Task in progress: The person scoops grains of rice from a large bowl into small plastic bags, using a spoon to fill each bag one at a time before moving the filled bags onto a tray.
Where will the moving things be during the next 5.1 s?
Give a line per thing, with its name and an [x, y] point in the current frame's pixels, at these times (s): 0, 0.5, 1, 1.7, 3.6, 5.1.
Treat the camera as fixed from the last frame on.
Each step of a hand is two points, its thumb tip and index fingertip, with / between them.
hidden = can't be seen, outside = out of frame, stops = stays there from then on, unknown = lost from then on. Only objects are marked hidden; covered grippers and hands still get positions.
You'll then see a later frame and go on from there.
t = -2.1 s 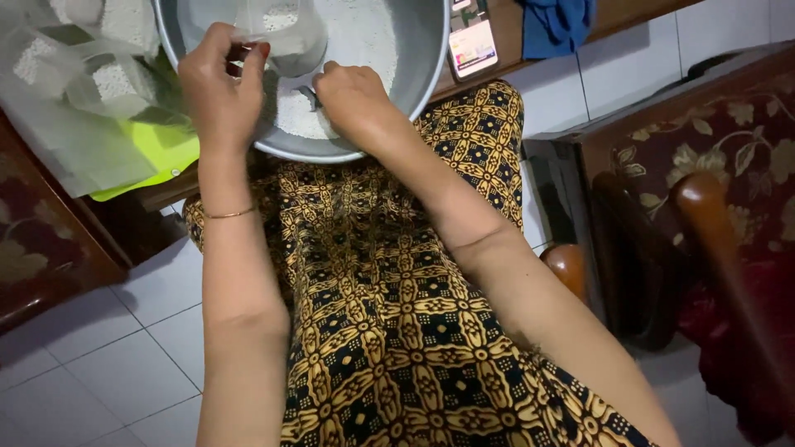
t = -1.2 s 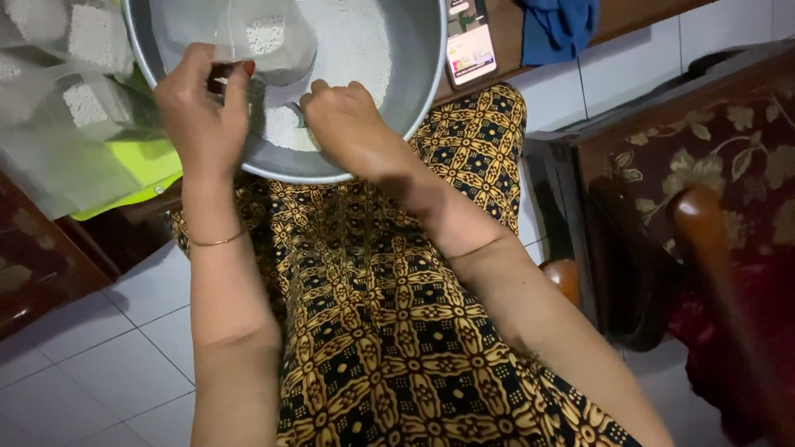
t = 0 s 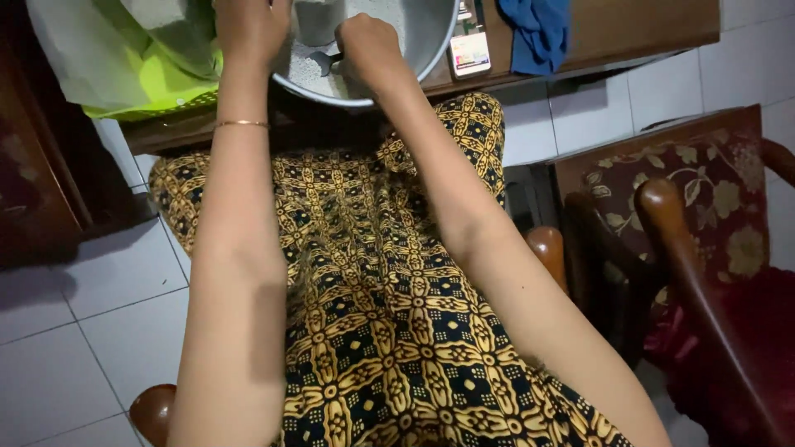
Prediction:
dark spoon: [333, 60] [328, 50] [358, 36] [358, 36] [358, 36] [338, 37]
right hand: [352, 61]/[352, 52] [360, 40]/[354, 35] [522, 11]/outside [528, 46]/[529, 7] [517, 44]/[516, 27] [378, 39]/[357, 31]

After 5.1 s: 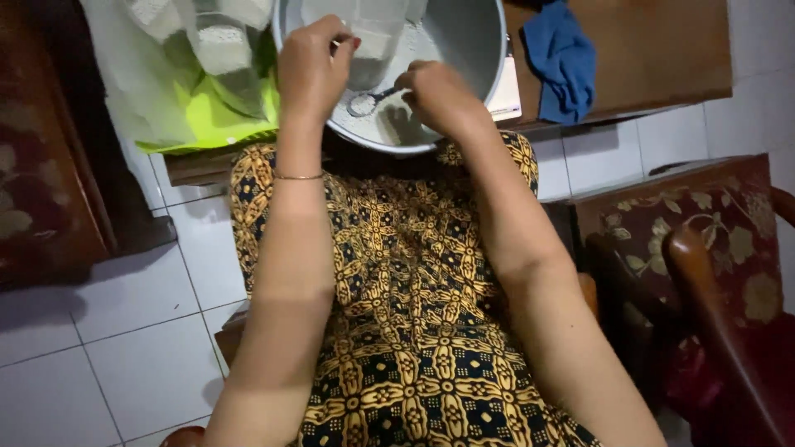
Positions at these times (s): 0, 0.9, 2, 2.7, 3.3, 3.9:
dark spoon: [383, 96] [379, 99] [404, 116] [408, 95] [412, 11] [457, 9]
left hand: [352, 38]/[353, 40] [351, 51]/[348, 53] [352, 51]/[351, 54] [350, 52]/[348, 56] [357, 60]/[352, 63] [331, 35]/[337, 37]
right hand: [416, 98]/[397, 91] [410, 104]/[402, 105] [433, 109]/[418, 113] [432, 93]/[429, 86] [450, 14]/[449, 12] [489, 31]/[476, 23]

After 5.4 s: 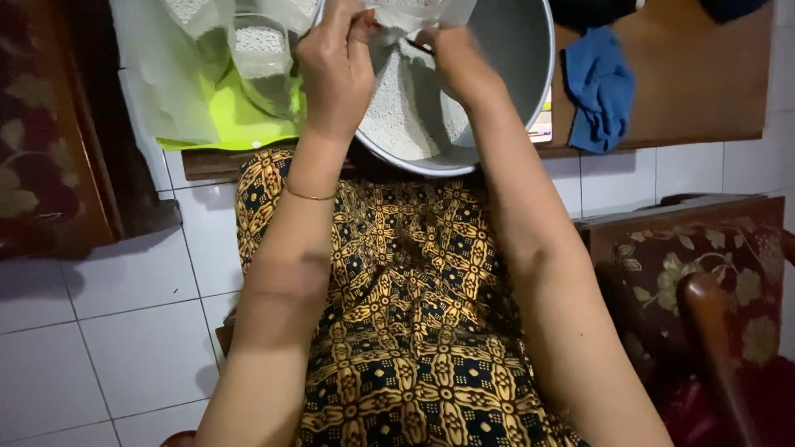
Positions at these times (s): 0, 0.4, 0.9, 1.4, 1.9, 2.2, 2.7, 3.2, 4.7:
dark spoon: [420, 46] [412, 91] [426, 87] [418, 104] [454, 96] [497, 36] [501, 31] [415, 90] [482, 74]
small clear plastic bag of rice: [404, 17] [405, 17] [405, 33] [414, 37] [407, 37] [406, 38] [410, 37] stops
left hand: [363, 15]/[371, 17] [363, 23]/[373, 28] [372, 33]/[381, 39] [382, 42]/[386, 49] [368, 35]/[376, 37] [372, 34]/[380, 37] [374, 39]/[381, 43] [375, 44]/[382, 52] [375, 50]/[383, 51]
right hand: [447, 64]/[416, 48] [457, 95]/[415, 93] [468, 97]/[434, 90] [452, 107]/[424, 105] [481, 98]/[469, 86] [533, 52]/[519, 30] [536, 51]/[529, 39] [456, 103]/[423, 87] [510, 77]/[500, 67]

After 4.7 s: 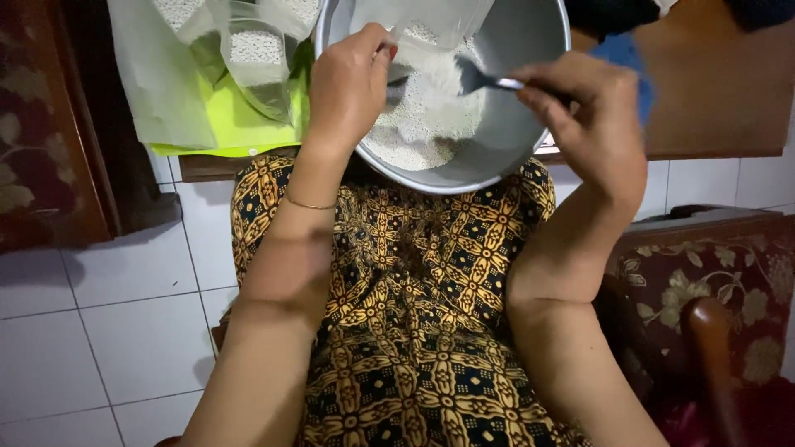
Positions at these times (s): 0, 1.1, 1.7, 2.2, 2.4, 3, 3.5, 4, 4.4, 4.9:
dark spoon: [492, 82] [522, 39] [462, 56] [465, 75] [456, 85] [424, 122] [406, 115] [413, 117] [413, 120] [411, 108]
small clear plastic bag of rice: [422, 37] [415, 37] [410, 36] [409, 37] [409, 38] [409, 41] stops
left hand: [380, 50]/[388, 51] [376, 39]/[381, 42] [372, 37]/[381, 35] [369, 37]/[379, 37] [371, 34]/[379, 37] [373, 39]/[383, 26] [373, 38]/[383, 41] [372, 41]/[383, 38] [372, 41]/[384, 38] [372, 39]/[385, 46]
right hand: [521, 87]/[511, 75] [531, 58]/[522, 33] [471, 83]/[469, 53] [497, 91]/[474, 82] [489, 97]/[464, 90] [450, 125]/[431, 123] [434, 128]/[431, 126] [443, 129]/[424, 132] [448, 129]/[445, 131] [466, 134]/[421, 115]

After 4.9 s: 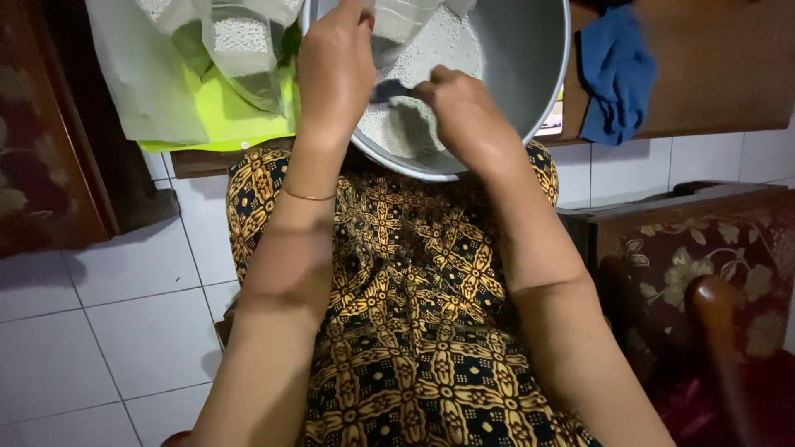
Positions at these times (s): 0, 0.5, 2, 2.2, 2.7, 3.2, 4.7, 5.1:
dark spoon: [405, 92] [413, 100] [444, 73] [442, 88] [417, 89] [399, 103] [413, 92] [416, 89]
left hand: [360, 19]/[374, 26] [360, 21]/[375, 19] [357, 21]/[371, 22] [359, 21]/[372, 16] [364, 24]/[373, 10] [375, 27]/[374, 15] [383, 34]/[376, 32] [372, 27]/[375, 34]
right hand: [462, 117]/[415, 99] [467, 119]/[419, 106] [484, 102]/[451, 94] [490, 112]/[452, 99] [483, 125]/[430, 95] [450, 131]/[409, 100] [444, 110]/[428, 100] [447, 107]/[433, 97]

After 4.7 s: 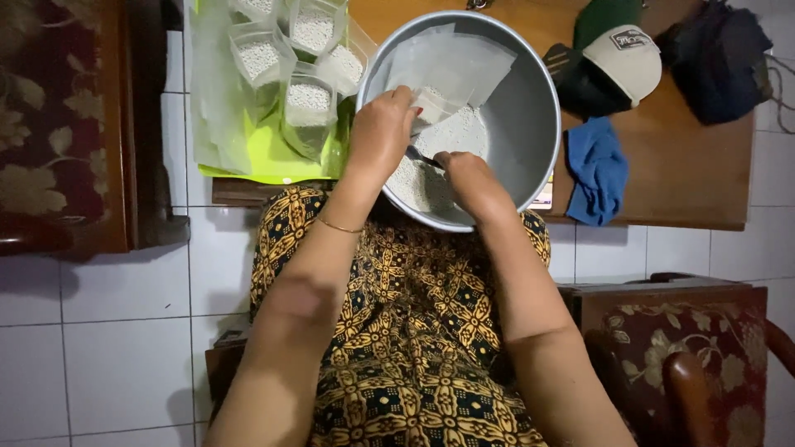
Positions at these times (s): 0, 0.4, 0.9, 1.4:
dark spoon: [429, 160] [432, 158] [442, 156] [449, 156]
right hand: [454, 178]/[441, 168] [457, 176]/[445, 166] [458, 169]/[451, 157] [464, 169]/[457, 160]

